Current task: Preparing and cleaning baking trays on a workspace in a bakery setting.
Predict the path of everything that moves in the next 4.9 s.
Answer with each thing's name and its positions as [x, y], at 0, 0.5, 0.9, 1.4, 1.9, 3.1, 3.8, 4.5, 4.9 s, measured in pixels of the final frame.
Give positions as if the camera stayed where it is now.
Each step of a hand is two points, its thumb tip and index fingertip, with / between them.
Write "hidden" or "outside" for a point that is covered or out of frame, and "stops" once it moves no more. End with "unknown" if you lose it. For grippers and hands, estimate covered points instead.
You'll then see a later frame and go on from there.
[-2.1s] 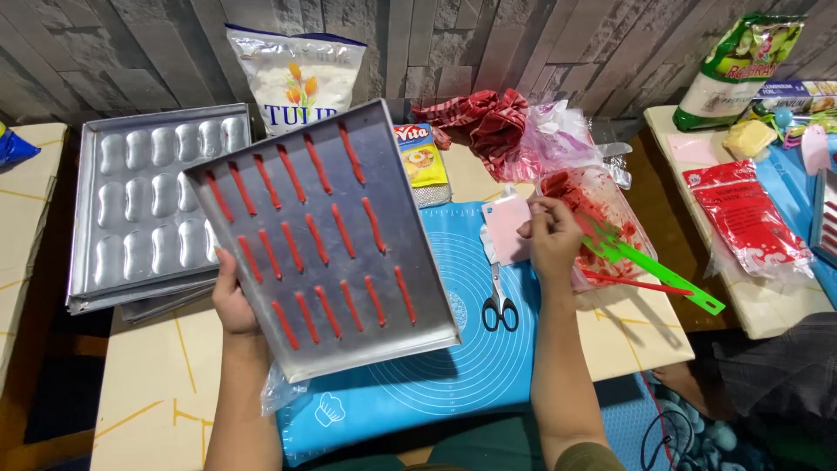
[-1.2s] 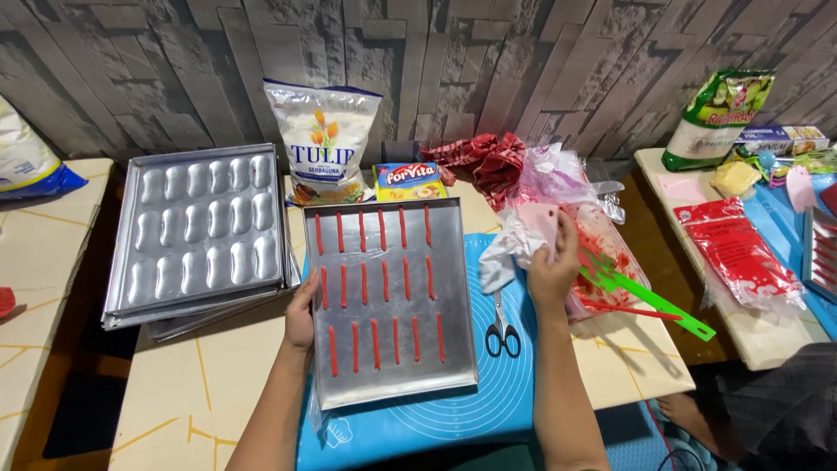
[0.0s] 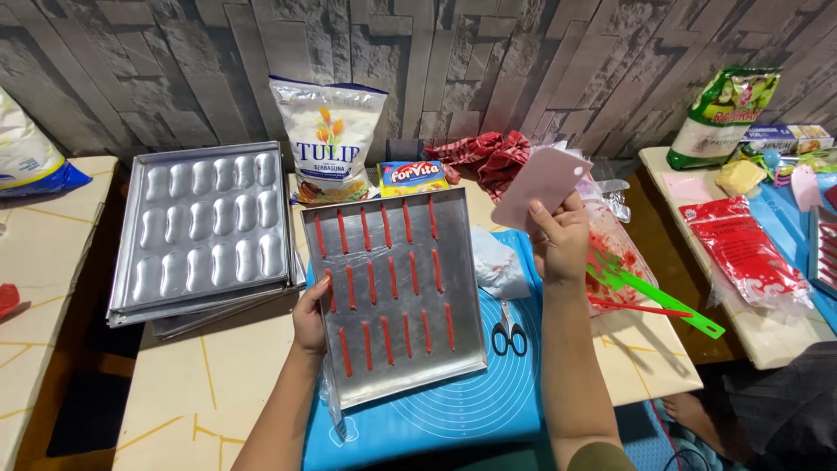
pink plastic dough scraper: [540, 190] [517, 148] [480, 177] [429, 203] stops
right hand: [531, 198]/[549, 183] [518, 159]/[526, 150] [485, 185]/[494, 178] [456, 196]/[444, 202] [455, 199]/[440, 204] [452, 197]/[436, 204] [455, 196]/[440, 203] [454, 203]/[439, 204] [453, 203]/[441, 207]

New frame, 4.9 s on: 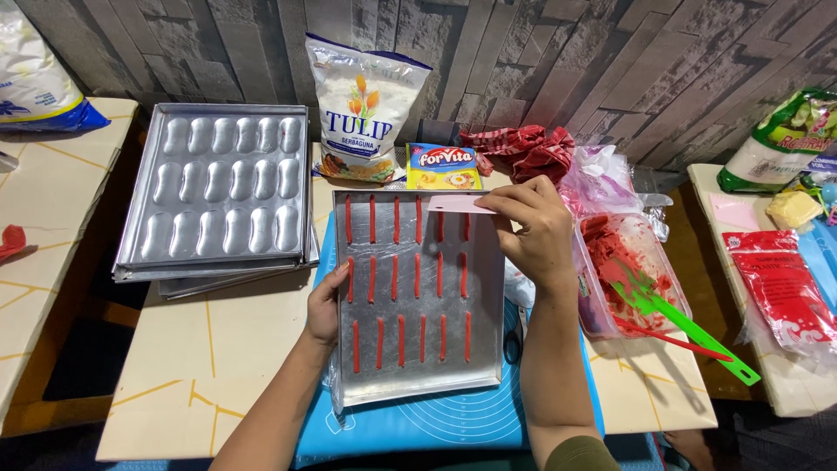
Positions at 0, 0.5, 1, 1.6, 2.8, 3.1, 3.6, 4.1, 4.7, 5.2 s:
pink plastic dough scraper: [464, 204] [463, 205] [462, 204] [462, 202] [463, 204] [465, 203] [482, 199] [440, 207] stops
right hand: [493, 204]/[480, 207] [493, 204]/[476, 207] [492, 202]/[476, 207] [490, 202]/[475, 205] [492, 201]/[477, 206] [493, 199]/[479, 205] [505, 198]/[495, 201] [472, 202]/[455, 210] stops

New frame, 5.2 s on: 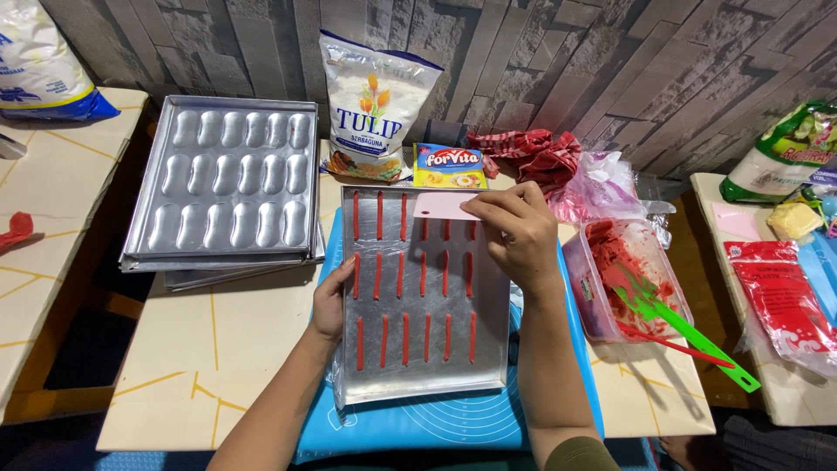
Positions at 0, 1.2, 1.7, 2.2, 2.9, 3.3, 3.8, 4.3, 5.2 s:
pink plastic dough scraper: [450, 205] [414, 213] [416, 212] [475, 201] [502, 198] [497, 198] [491, 200] [494, 200] [522, 212]
right hand: [487, 202]/[463, 209] [444, 218]/[426, 218] [446, 216]/[427, 216] [505, 208]/[492, 206] [529, 202]/[519, 200] [523, 205]/[510, 203] [515, 207]/[503, 203] [518, 207]/[505, 205] [536, 222]/[547, 193]

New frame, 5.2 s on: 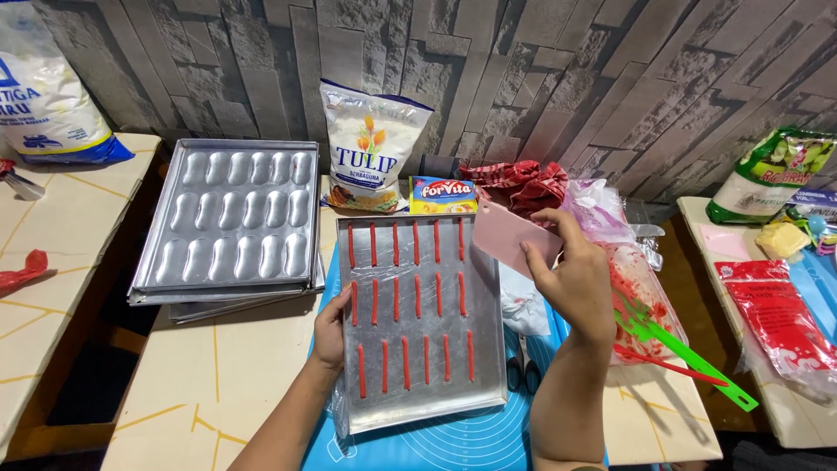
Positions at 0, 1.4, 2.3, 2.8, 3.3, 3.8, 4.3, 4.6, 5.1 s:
metal baking tray with red dough strips: [421, 321] [425, 322] [425, 322] [424, 321] [424, 323] [425, 323] [421, 319] [376, 280] [325, 244]
pink plastic dough scraper: [513, 238] [502, 254] [502, 254] [503, 254] [496, 254] [498, 257] [518, 247] [591, 236] [511, 314]
left hand: [348, 285]/[362, 285] [356, 291]/[374, 289] [356, 291]/[376, 290] [356, 290]/[375, 288] [357, 290]/[375, 288] [356, 291]/[371, 290] [349, 290]/[365, 280] [302, 279]/[315, 259] [244, 274]/[255, 239]
right hand: [526, 247]/[534, 219] [509, 247]/[515, 223] [511, 247]/[516, 219] [512, 247]/[517, 219] [505, 249]/[510, 217] [509, 249]/[517, 215] [530, 249]/[544, 212] [602, 245]/[612, 232] [518, 347]/[502, 333]

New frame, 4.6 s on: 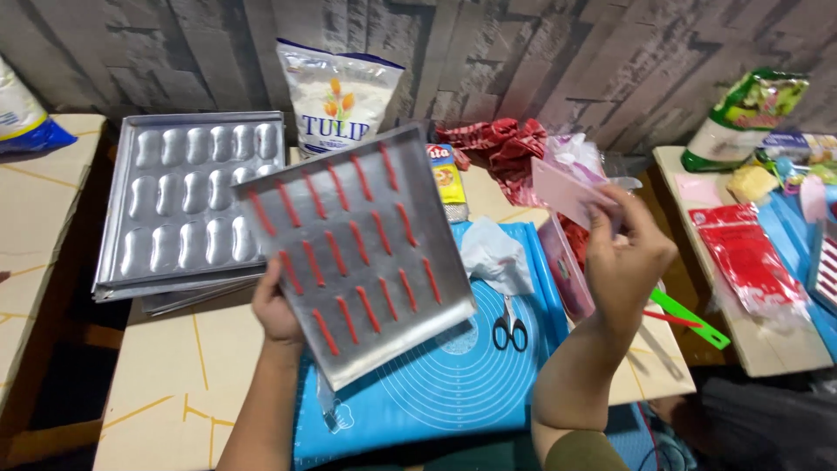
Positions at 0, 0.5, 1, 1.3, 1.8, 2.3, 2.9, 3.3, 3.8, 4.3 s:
metal baking tray with red dough strips: [357, 255] [300, 220] [279, 267] [137, 284] [398, 311] [428, 315] stops
pink plastic dough scraper: [572, 195] [495, 277] [516, 261] [475, 270] [513, 210] [515, 220] [493, 220] [484, 228] [473, 231] [490, 243]
crumpled white tissue: [496, 256] [496, 256] [496, 256] [489, 272] [560, 276] [526, 279] [512, 262] [496, 271] [492, 243] [469, 254]
left hand: [279, 261]/[291, 239] [214, 262]/[222, 224] [179, 301]/[197, 261] [18, 398]/[6, 306] [330, 277]/[317, 254] [393, 287]/[372, 256] [450, 280]/[437, 214] [444, 242]/[451, 230] [436, 238]/[438, 226] [415, 239]/[420, 225]
right hand: [583, 203]/[593, 189] [504, 308]/[487, 297] [537, 249]/[541, 256] [495, 252]/[499, 254] [544, 202]/[544, 197] [535, 215]/[527, 202] [528, 222]/[529, 215] [518, 227]/[513, 230] [504, 234]/[501, 238] [518, 238]/[513, 241]

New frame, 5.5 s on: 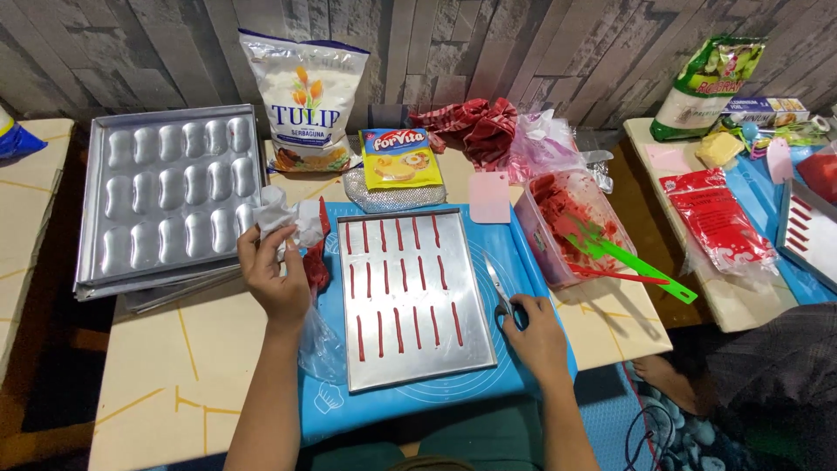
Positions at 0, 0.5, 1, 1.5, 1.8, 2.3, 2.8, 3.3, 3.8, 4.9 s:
metal baking tray with red dough strips: [412, 297] [412, 297] [412, 297] [412, 297] [415, 296] [417, 278] [440, 237] [213, 308] [141, 408] [169, 446]
crumpled white tissue: [289, 216] [299, 226] [373, 256] [506, 187] [463, 192] stops
black-handled scissors: [505, 301] [515, 285] [516, 296] stops
piping bag of red dough: [316, 271] [316, 271] [316, 271] [316, 271] [316, 271] [316, 271] [316, 271] [316, 271] [327, 283] [440, 263]
left hand: [288, 243]/[294, 229] [285, 243]/[266, 221] [353, 260]/[331, 252] [332, 252]/[338, 258] [337, 266]/[336, 261] [346, 261]/[345, 268] [352, 263]/[348, 224] [132, 385]/[97, 352] outside outside
right hand: [507, 319]/[511, 301] [517, 294]/[518, 282] [393, 278]/[401, 224] [505, 212]/[528, 185] [499, 224]/[494, 210] [478, 237]/[479, 235] [538, 225]/[517, 219] [371, 286]/[359, 271] [312, 292]/[306, 273] [263, 217]/[278, 228]

